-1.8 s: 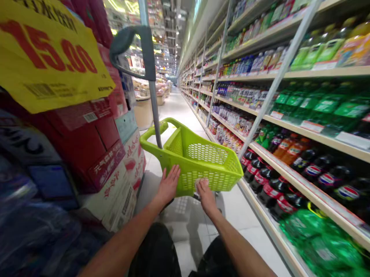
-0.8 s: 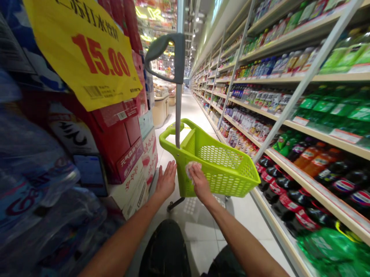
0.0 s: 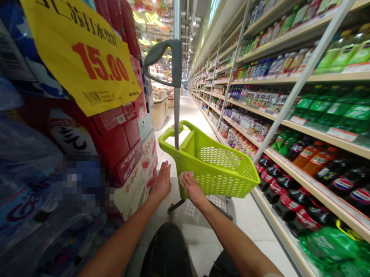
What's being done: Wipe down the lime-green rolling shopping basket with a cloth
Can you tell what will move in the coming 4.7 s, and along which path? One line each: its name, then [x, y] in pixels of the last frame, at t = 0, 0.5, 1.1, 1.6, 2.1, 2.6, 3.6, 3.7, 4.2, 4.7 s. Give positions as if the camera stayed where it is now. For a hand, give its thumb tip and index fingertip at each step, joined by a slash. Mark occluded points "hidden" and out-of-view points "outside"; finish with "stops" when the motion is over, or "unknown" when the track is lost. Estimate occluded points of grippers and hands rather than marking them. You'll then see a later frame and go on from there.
small whitish cloth: [185, 178] [209, 176] [228, 177] [242, 193] [252, 190] [258, 184] [235, 172] [233, 171] [209, 161] [186, 153]
left hand: [166, 180]/[170, 164] [188, 180]/[194, 166] [211, 183]/[218, 172] [220, 189]/[229, 177] [222, 188]/[230, 177] [210, 179]/[217, 167] [207, 181]/[211, 165] [208, 181]/[211, 165] [193, 173]/[198, 161] [168, 158]/[172, 144]
right hand: [184, 181]/[178, 175] [210, 185]/[205, 176] [229, 187]/[223, 178] [244, 196]/[236, 186] [257, 198]/[249, 187] [261, 198]/[257, 183] unknown

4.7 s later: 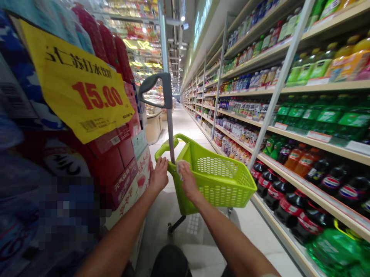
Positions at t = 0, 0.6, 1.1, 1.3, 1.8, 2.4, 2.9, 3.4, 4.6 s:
lime-green rolling shopping basket: [205, 175] [206, 177] [206, 178] [205, 177] [206, 177] [206, 178] [206, 176] [207, 175] [216, 166]
small whitish cloth: [182, 167] [177, 178] [186, 170] [187, 164] [175, 160] [177, 165] [177, 167] [226, 177] [214, 167]
left hand: [164, 174]/[168, 160] [161, 176]/[169, 163] [157, 170]/[165, 160] [163, 171]/[170, 160] [164, 176]/[171, 161] [165, 176]/[171, 161] [166, 177]/[171, 161] [174, 177]/[177, 162] [210, 177]/[208, 169]
right hand: [184, 175]/[179, 166] [178, 189]/[171, 184] [189, 174]/[183, 166] [194, 171]/[187, 161] [178, 165]/[170, 160] [181, 170]/[174, 167] [181, 170]/[176, 165] [223, 179]/[219, 174] [217, 176]/[209, 167]

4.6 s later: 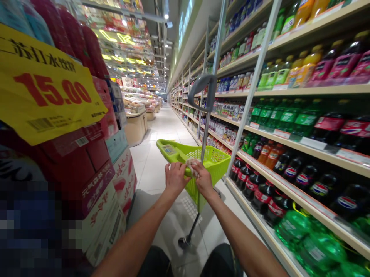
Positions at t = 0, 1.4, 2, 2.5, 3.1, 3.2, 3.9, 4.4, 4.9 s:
lime-green rolling shopping basket: [194, 165] [187, 170] [189, 168] stops
small whitish cloth: [193, 165] [215, 166] [194, 161] [181, 159] [163, 160] [178, 161] [200, 164] [194, 162] [180, 160]
left hand: [188, 175]/[187, 168] [178, 170]/[176, 158] [192, 162]/[192, 154] [177, 162]/[179, 157] [160, 165]/[163, 157] [174, 168]/[179, 159] [196, 169]/[201, 162] [190, 166]/[194, 160] [178, 167]/[181, 159]
right hand: [195, 174]/[188, 166] [216, 174]/[210, 166] [197, 167]/[195, 156] [213, 171]/[208, 161] [209, 172]/[206, 163] [209, 171]/[206, 161] [225, 169]/[226, 159] [227, 169]/[230, 159] [217, 167]/[217, 156]

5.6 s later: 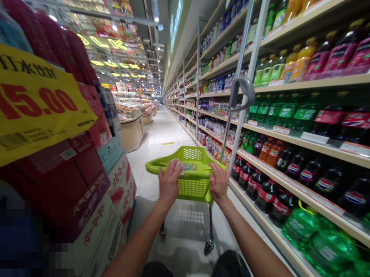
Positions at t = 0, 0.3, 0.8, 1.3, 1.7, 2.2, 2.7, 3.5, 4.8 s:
small whitish cloth: [179, 167] [181, 165] [182, 163] [172, 164] [186, 165] [193, 165] [198, 166] [190, 172] [214, 172]
left hand: [174, 175]/[182, 168] [176, 176]/[184, 166] [178, 172]/[179, 158] [165, 172]/[170, 161] [178, 175]/[182, 163] [186, 174]/[192, 163] [191, 174]/[196, 163] [187, 180]/[184, 163] [184, 176]/[181, 164]
right hand: [212, 174]/[209, 164] [214, 176]/[211, 166] [213, 176]/[209, 169] [214, 176]/[211, 167] [214, 176]/[212, 166] [215, 176]/[212, 167] [217, 176]/[215, 165] [187, 176]/[188, 163] [217, 179]/[213, 176]

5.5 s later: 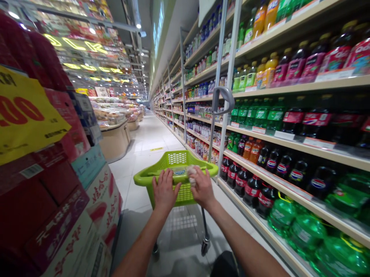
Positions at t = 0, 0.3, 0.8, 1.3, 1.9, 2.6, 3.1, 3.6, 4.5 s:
lime-green rolling shopping basket: [177, 178] [177, 178] [180, 177] [180, 178] [179, 180] [175, 179] [174, 180] [173, 181] [169, 181]
small whitish cloth: [191, 173] [190, 172] [192, 170] [204, 169] [193, 170] [188, 170] [210, 162] [205, 167] [202, 163]
left hand: [178, 182]/[174, 171] [172, 183]/[168, 171] [170, 184]/[167, 172] [164, 184]/[163, 174] [168, 183]/[164, 176] [162, 185]/[158, 176] [159, 185]/[155, 177] [159, 186]/[155, 177] [163, 188]/[158, 178]
right hand: [195, 183]/[192, 177] [195, 178]/[190, 170] [197, 177]/[191, 171] [205, 173]/[200, 166] [190, 176]/[191, 165] [192, 177]/[184, 174] [212, 166]/[207, 162] [205, 175]/[199, 166] [200, 172]/[194, 163]

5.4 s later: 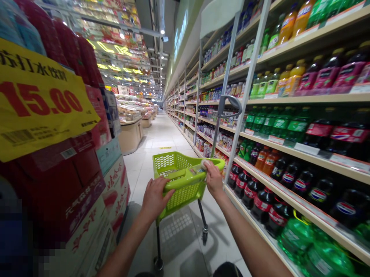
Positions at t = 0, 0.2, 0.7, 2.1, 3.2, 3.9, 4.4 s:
lime-green rolling shopping basket: [180, 180] [179, 180] [178, 180] [185, 191] stops
small whitish cloth: [206, 165] [188, 175] [190, 178] [236, 174] [222, 206] [225, 177] [235, 170]
left hand: [172, 189]/[171, 182] [180, 189]/[177, 183] [180, 190]/[179, 178] [188, 203]/[188, 185] [190, 207]/[193, 189] [179, 209]/[182, 191] [175, 209]/[179, 191]
right hand: [206, 173]/[199, 165] [197, 182]/[188, 175] [200, 186]/[191, 178] [235, 189]/[227, 179] [230, 211]/[221, 203] [225, 188]/[218, 179] [234, 180]/[227, 172]

